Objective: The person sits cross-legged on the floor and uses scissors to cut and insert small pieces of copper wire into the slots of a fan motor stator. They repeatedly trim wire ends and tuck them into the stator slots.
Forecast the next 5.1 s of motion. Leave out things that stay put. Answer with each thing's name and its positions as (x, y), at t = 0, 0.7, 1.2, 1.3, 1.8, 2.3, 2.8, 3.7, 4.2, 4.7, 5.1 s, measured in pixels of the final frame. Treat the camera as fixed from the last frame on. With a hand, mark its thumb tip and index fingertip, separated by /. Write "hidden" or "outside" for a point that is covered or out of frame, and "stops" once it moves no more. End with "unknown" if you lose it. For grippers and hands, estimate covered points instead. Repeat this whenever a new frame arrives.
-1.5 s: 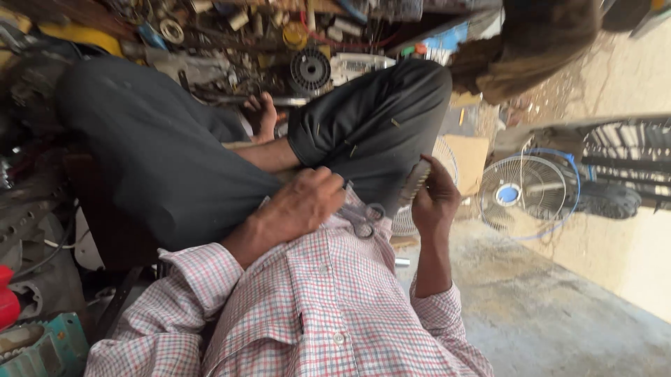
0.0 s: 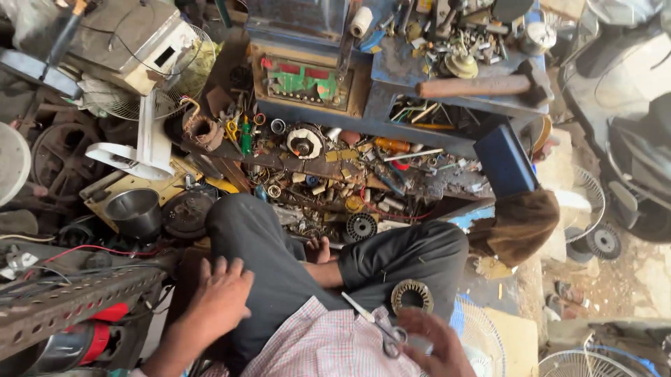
grey-handled scissors: (376, 323) (376, 323) (376, 323) (376, 323) (376, 323) (376, 323) (376, 323) (376, 323) (376, 323) (363, 315) (362, 317)
yellow insulation paper strip: (342, 155) (342, 155) (342, 155) (342, 155) (342, 155) (342, 155) (342, 155) hidden hidden hidden (337, 182)
left hand: (250, 299)/(253, 271) (290, 373)/(290, 360) (306, 364)/(285, 373) outside outside outside outside outside/(405, 367) unknown
right hand: (400, 351)/(402, 317) outside/(393, 353) (383, 294)/(401, 264) (374, 298)/(392, 267) (374, 286)/(392, 264) (371, 285)/(388, 261) (373, 288)/(391, 266) (375, 289)/(387, 268) (373, 299)/(389, 280) (383, 336)/(385, 322) (381, 347)/(379, 319)

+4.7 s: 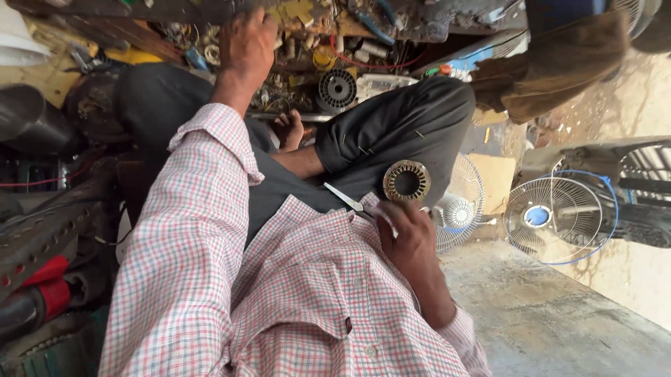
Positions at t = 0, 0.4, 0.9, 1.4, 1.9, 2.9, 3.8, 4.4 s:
grey-handled scissors: (355, 205) (355, 207) (348, 208) (352, 191) (354, 192) (343, 193) (369, 189) (382, 184)
yellow insulation paper strip: hidden (296, 28) (361, 133) (376, 145) (380, 147) (341, 86) (315, 22) hidden
left hand: (276, 10)/(277, 3) (275, 44)/(274, 38) (323, 133)/(322, 125) (344, 140)/(342, 134) (347, 143)/(347, 136) (325, 76)/(337, 66) (294, 93)/(310, 74) (350, 166)/(352, 151)
right hand: (378, 218)/(379, 203) (377, 227)/(372, 201) (357, 256)/(352, 199) (351, 243)/(348, 185) (352, 239)/(350, 186) (340, 229)/(338, 192) (358, 222)/(360, 185) (382, 226)/(360, 177)

